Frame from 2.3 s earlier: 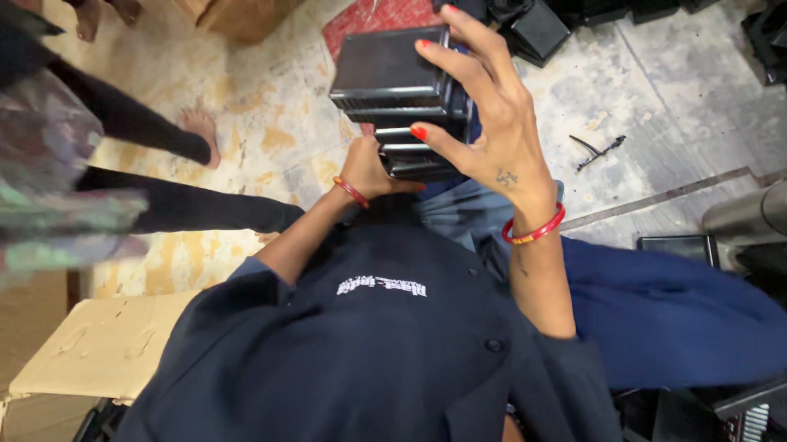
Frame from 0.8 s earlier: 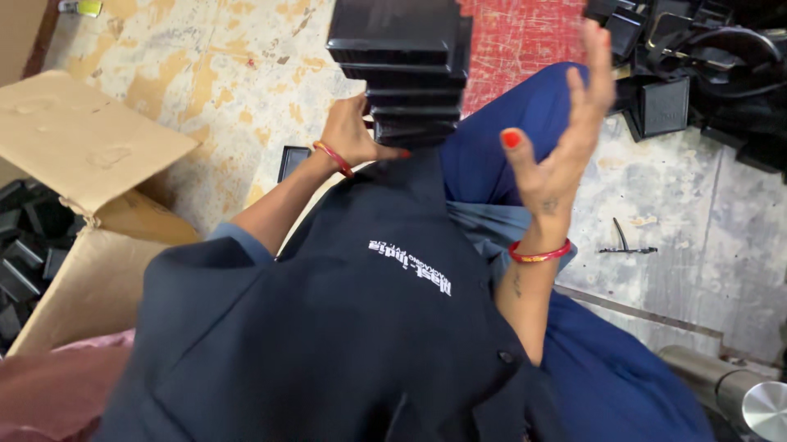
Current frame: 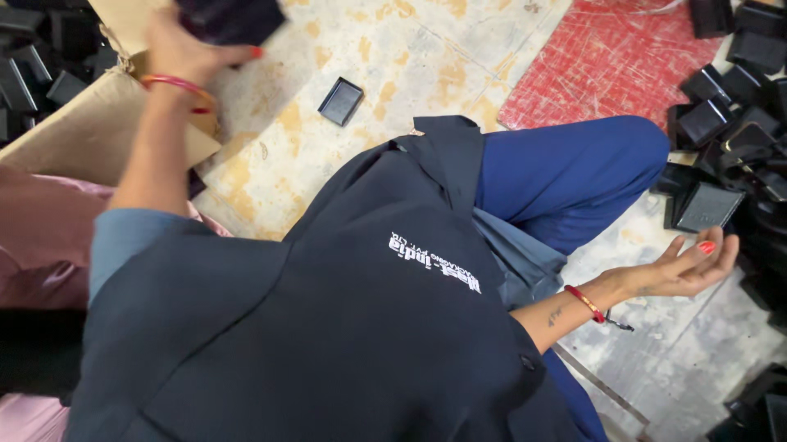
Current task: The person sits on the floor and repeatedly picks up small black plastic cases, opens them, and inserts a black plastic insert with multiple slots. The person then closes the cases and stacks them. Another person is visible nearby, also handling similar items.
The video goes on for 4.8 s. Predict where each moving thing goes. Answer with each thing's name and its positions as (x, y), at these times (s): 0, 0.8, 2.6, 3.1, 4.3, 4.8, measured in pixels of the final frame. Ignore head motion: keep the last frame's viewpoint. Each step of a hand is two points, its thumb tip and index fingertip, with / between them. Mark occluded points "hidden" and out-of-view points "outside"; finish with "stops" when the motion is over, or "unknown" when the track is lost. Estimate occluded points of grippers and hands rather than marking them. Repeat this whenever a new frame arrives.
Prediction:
black plastic case half: hidden hidden (683, 206) (683, 206) (683, 206) (656, 197)
right hand: (712, 246)/(735, 242) (674, 333)/(689, 332) unknown

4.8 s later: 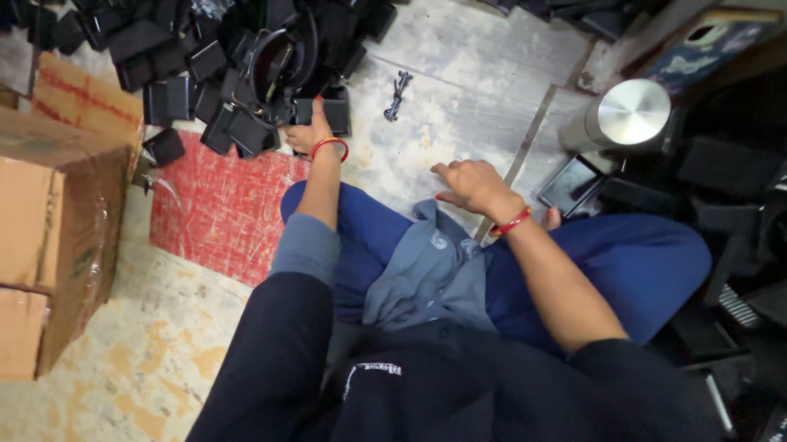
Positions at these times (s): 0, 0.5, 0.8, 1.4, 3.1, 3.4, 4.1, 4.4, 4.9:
black plastic case half: (322, 114) (426, 158) (421, 162) (371, 145) (421, 177) (423, 175) (437, 186) (405, 188) (362, 198)
black plastic case lid: hidden hidden hidden hidden hidden hidden (468, 167) (440, 243) (472, 193)
left hand: (317, 81)/(271, 122) (452, 167)/(419, 133) (451, 174)/(385, 134) (360, 150)/(364, 119) (414, 158)/(416, 140) (417, 156)/(419, 140) (419, 171)/(435, 152) (380, 166)/(393, 159) (330, 184)/(360, 172)
right hand: (442, 197)/(438, 170) (445, 193)/(452, 178) (460, 176)/(463, 150) (453, 182)/(450, 149) unknown

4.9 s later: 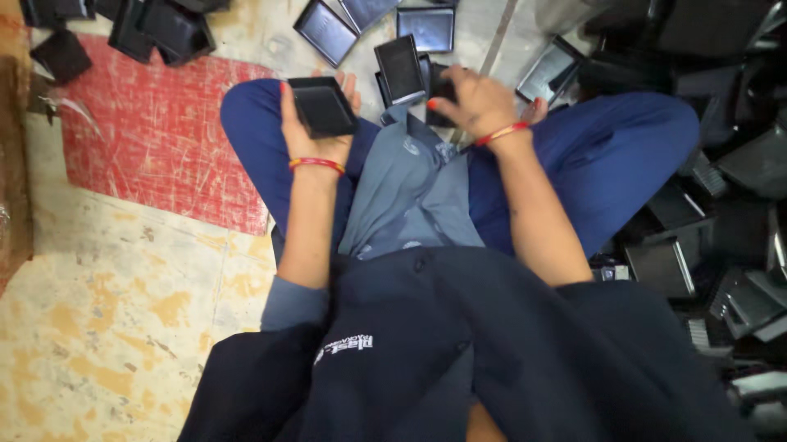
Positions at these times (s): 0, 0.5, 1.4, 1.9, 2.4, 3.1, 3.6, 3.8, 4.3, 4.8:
black plastic case half: (322, 107) (361, 107) (381, 105) (390, 81) (420, 116) (329, 119) (392, 171) (374, 164) stops
black plastic case lid: (443, 96) (457, 75) (403, 96) (402, 80) (426, 116) (334, 115) hidden hidden hidden hidden
black plastic case half: (400, 66) (400, 66) (400, 66) (400, 66) (400, 66) (403, 74) (413, 95) (398, 101) (380, 98) (381, 103)
left hand: (283, 87)/(316, 74) (326, 82)/(351, 69) (358, 73)/(367, 52) (385, 69)/(378, 43) (431, 131)/(421, 84) (307, 71)/(327, 72) (411, 109)/(428, 101) (372, 90)/(414, 99) (345, 88)/(402, 83) (346, 92)/(408, 89)
right hand: (438, 103)/(454, 69) (460, 63)/(460, 22) (401, 79)/(395, 50) (403, 89)/(396, 50) (434, 64)/(449, 75) (417, 60)/(428, 50) (428, 86)/(437, 86) (427, 92)/(430, 102) outside outside

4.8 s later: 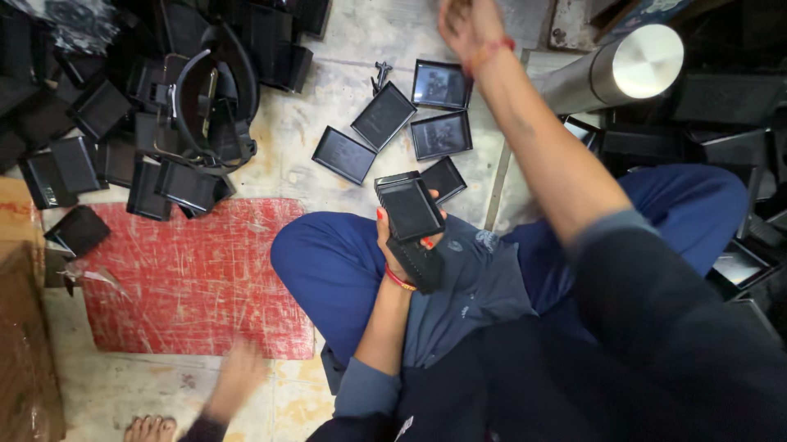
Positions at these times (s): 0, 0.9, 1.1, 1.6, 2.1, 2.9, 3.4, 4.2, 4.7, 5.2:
black plastic case half: (418, 263) (414, 268) (425, 275) (434, 282) (400, 246) (433, 236) (479, 161) (415, 218) (406, 218) (430, 244)
black plastic case half: (409, 206) (441, 230) (457, 238) (480, 245) (447, 237) (470, 296) hidden hidden (431, 215) (454, 256)
black plastic case lid: hidden (461, 196) (471, 202) (457, 213) hidden hidden hidden hidden hidden hidden
black plastic case half: (440, 135) (440, 135) (440, 135) (440, 135) (440, 135) (440, 135) (440, 135) (440, 135) (440, 135) (454, 167)
left hand: (374, 205)/(434, 189) (410, 214)/(426, 199) (429, 212)/(440, 202) (449, 221)/(434, 199) (345, 213)/(363, 186) (421, 242)/(426, 224) (408, 243)/(369, 225) (403, 204)/(396, 184) (376, 189)/(400, 177) (421, 200)/(419, 173)
right hand: outside (470, 168)/(437, 163) (486, 174)/(454, 152) (456, 203)/(433, 174) (426, 234)/(428, 187) (427, 273)/(436, 213) (474, 190)/(508, 144) (423, 243)/(435, 190) (454, 128)/(470, 104) (480, 180)/(465, 150)

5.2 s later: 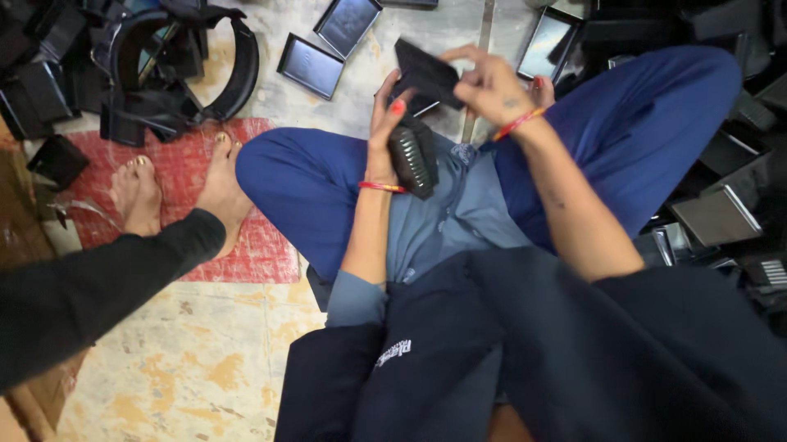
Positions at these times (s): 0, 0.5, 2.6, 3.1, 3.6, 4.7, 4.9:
black plastic case half: (408, 160) (369, 180) (394, 171) (407, 171) (404, 164) (403, 203) (408, 203)
black plastic case half: (422, 152) (383, 157) (409, 154) (424, 156) (419, 151) hidden hidden
black plastic case half: (429, 72) (337, 102) (369, 93) (380, 91) (383, 85) (411, 121) (411, 124)
left hand: (395, 110)/(394, 84) (319, 128)/(364, 99) (344, 112)/(388, 79) (356, 115)/(401, 90) (361, 107)/(399, 84) (399, 136)/(402, 116) (399, 139)/(403, 117)
right hand: (460, 90)/(444, 57) (482, 38)/(478, 25) outside unknown

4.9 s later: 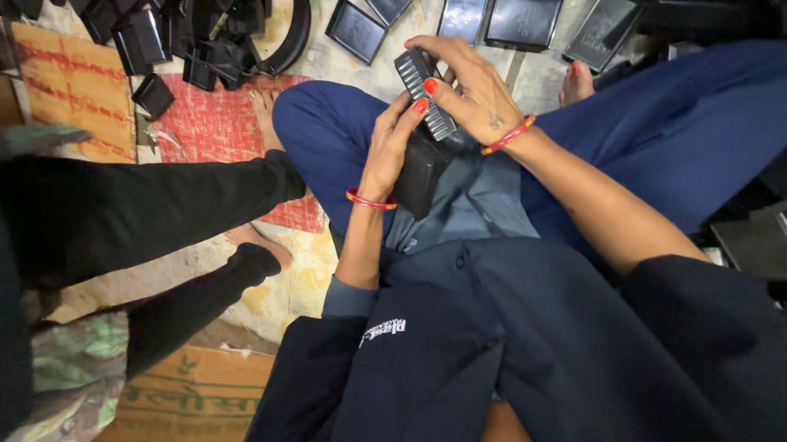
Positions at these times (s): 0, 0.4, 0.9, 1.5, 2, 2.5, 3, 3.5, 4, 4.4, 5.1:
black plastic case half: (421, 174) (394, 141) (396, 110) (449, 114) (427, 104) (369, 102) (382, 81) (458, 50) hidden hidden hidden
black plastic case half: hidden hidden hidden (440, 85) (423, 87) hidden hidden hidden hidden hidden hidden
black plastic case half: (427, 95) (422, 71) (426, 65) (432, 58) (418, 68) hidden hidden hidden hidden hidden hidden
black plastic case lid: hidden outside outside outside outside outside outside outside outside outside (458, 61)
black plastic case half: hidden hidden hidden hidden hidden hidden hidden outside outside (370, 69) (407, 76)
left hand: (419, 109)/(431, 89) (355, 81)/(372, 61) (346, 87)/(352, 62) (484, 119)/(388, 43) (454, 102)/(397, 34) (364, 107)/(368, 86) (371, 70)/(385, 57) (472, 38)/(455, 22) (374, 27)/(388, 3) (332, 52)/(376, 17) (373, 55)/(413, 19)
right hand: (433, 91)/(420, 46) (422, 101)/(433, 39) (403, 153)/(409, 70) (436, 135)/(428, 67) (418, 143)/(425, 67) (422, 127)/(412, 80) (460, 50)/(462, 41) outside (425, 40)/(434, 29) (480, 2)/outside (503, 67)/(503, 7)

